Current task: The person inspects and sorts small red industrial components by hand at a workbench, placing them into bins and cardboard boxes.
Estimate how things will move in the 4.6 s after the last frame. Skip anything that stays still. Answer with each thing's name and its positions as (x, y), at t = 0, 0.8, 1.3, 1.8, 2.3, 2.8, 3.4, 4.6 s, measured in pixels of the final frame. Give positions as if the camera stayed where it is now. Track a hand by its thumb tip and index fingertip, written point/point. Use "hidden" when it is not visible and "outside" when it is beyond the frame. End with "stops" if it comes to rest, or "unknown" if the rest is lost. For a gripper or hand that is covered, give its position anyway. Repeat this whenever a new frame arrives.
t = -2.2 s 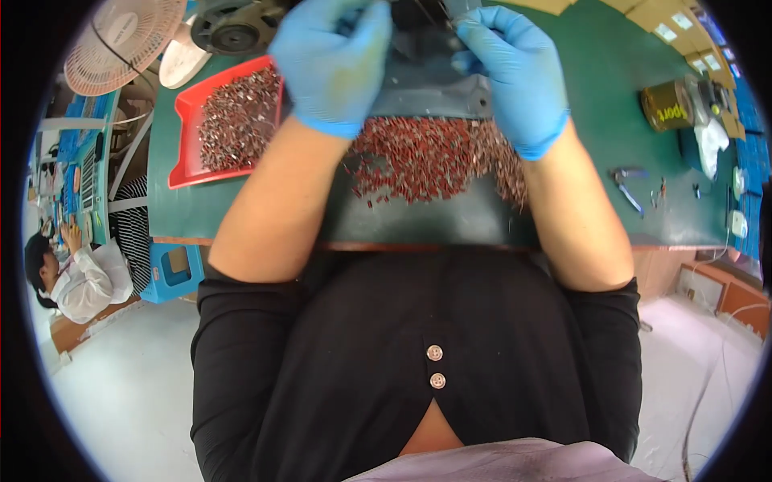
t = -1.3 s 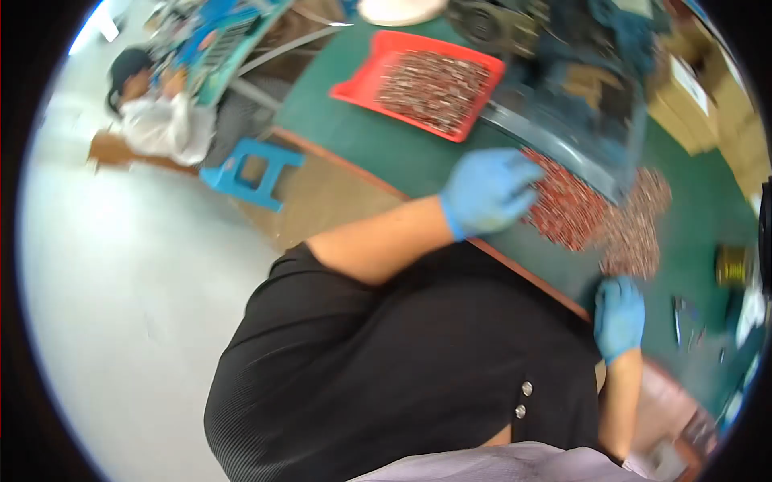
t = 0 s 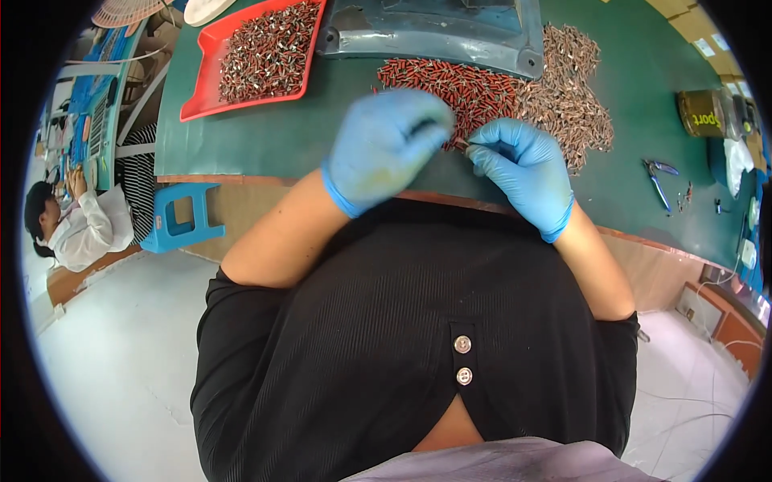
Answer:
small copper wire terminal: (463, 143) (463, 146) (462, 146) (438, 86) (468, 50) outside outside hidden
small red cylindrical component: hidden hidden hidden (431, 89) (467, 69) outside outside hidden
left hand: (442, 135)/(442, 124) (365, 109)/(358, 101) (374, 101)/(378, 91) (425, 96)/(424, 89) (454, 81)/(460, 64) outside outside (261, 28)/(238, 6)
right hand: (472, 154)/(468, 146) (472, 154)/(472, 146) (472, 153)/(474, 149) (450, 98)/(447, 86) (476, 62)/(475, 59) outside outside (584, 445)/(541, 429)

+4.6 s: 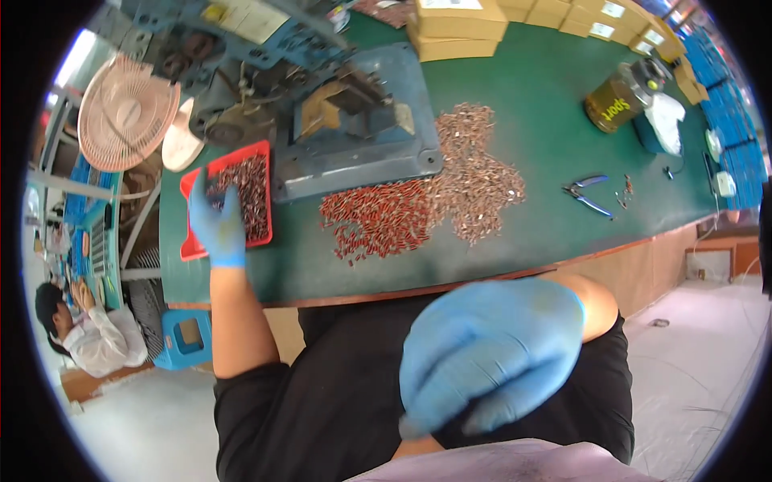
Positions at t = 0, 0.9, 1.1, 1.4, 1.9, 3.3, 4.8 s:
left hand: (228, 185)/(207, 168) (262, 262)/(250, 244) stops
right hand: (471, 439)/(421, 425) (511, 477)/(483, 462) (548, 382)/(531, 346) (640, 94)/(664, 86) (646, 90)/(657, 68) (647, 85)/(646, 61) (640, 80)/(652, 67)

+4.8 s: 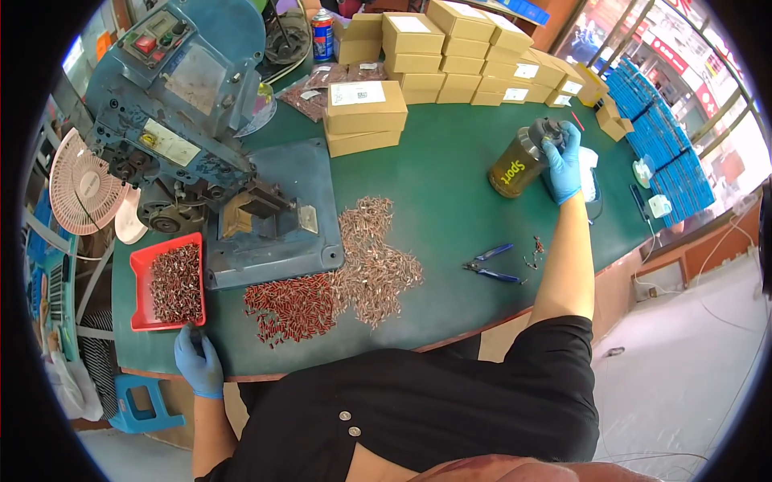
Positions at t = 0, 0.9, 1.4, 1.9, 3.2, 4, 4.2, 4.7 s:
Sport water bottle: (526, 159) (533, 161) (608, 244) (665, 441) hidden hidden hidden hidden
left hand: (198, 338)/(187, 323) (200, 337)/(187, 321) (198, 333)/(183, 317) (198, 331)/(185, 313) (202, 325)/(189, 308) stops
right hand: (543, 141)/(556, 124) (527, 163)/(557, 129) (603, 301)/(662, 192) (584, 461)/(727, 378) unknown

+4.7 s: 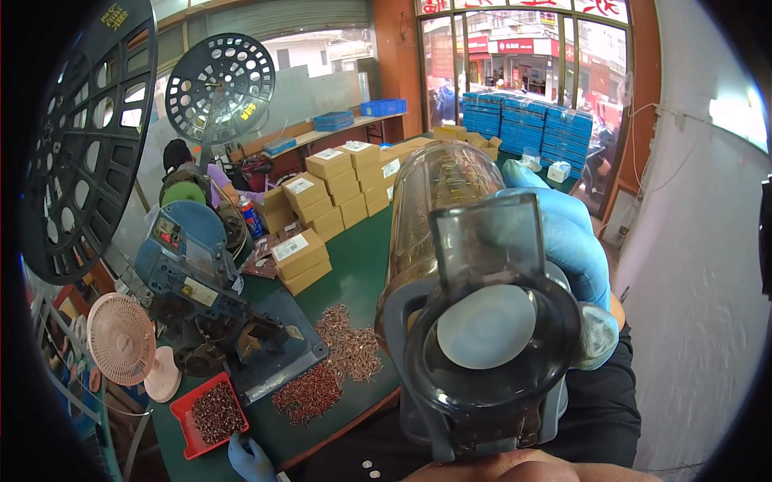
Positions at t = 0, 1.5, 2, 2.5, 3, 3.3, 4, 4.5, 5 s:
Sport water bottle: (461, 293) (465, 302) (468, 303) (466, 301) (473, 308) (472, 319) (434, 278) (423, 240) (418, 236)
right hand: (499, 348)/(543, 209) (509, 351)/(551, 221) (512, 343)/(554, 220) (514, 341)/(553, 219) (515, 339)/(559, 218) (490, 351)/(527, 241) (445, 305)/(441, 230) (418, 235)/(435, 204) (414, 232)/(425, 206)

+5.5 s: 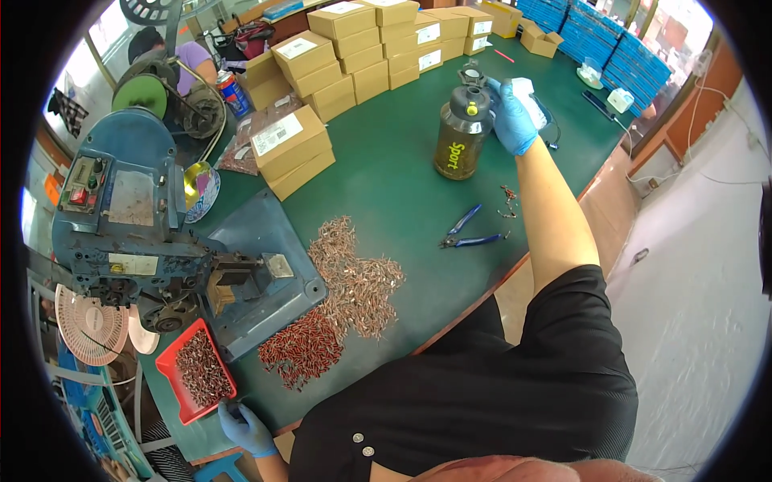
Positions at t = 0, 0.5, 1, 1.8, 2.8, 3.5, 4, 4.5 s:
right hand: (503, 78)/(481, 78) (473, 89)/(473, 82) (474, 79)/(477, 85) outside outside (371, 332)/(365, 327) (364, 321)/(363, 315) (363, 315)/(358, 311)

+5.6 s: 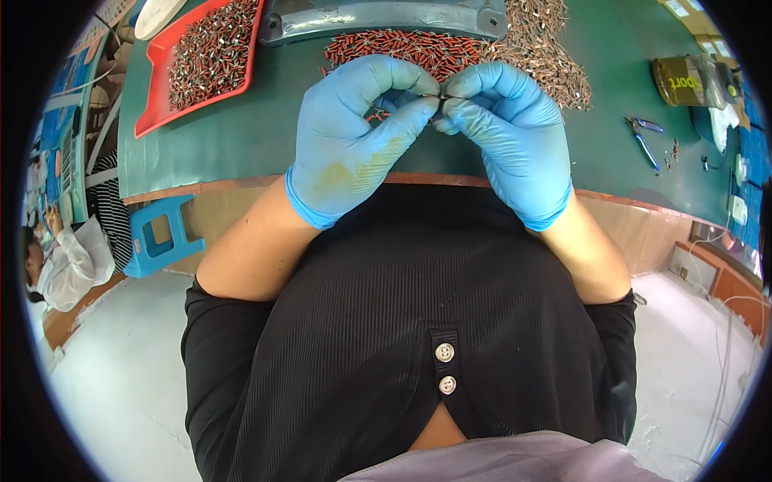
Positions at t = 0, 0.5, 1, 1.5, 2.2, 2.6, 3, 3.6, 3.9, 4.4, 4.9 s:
small copper wire terminal: (442, 98) (416, 121) (417, 120) (398, 116) (409, 22) outside outside outside outside outside hidden
small red cylindrical component: hidden hidden hidden (364, 84) (402, 24) (405, 10) outside outside outside outside hidden
left hand: (426, 114)/(430, 87) (310, 82)/(311, 75) (334, 109)/(335, 101) (355, 97)/(354, 87) (392, 36)/(395, 22) (391, 20)/(393, 9) outside outside outside unknown
right hand: (457, 106)/(451, 85) (430, 125)/(431, 119) (433, 119)/(431, 117) (421, 114)/(418, 108) (426, 41)/(416, 30) (419, 15)/(421, 8) outside outside outside outside (502, 110)/(497, 100)

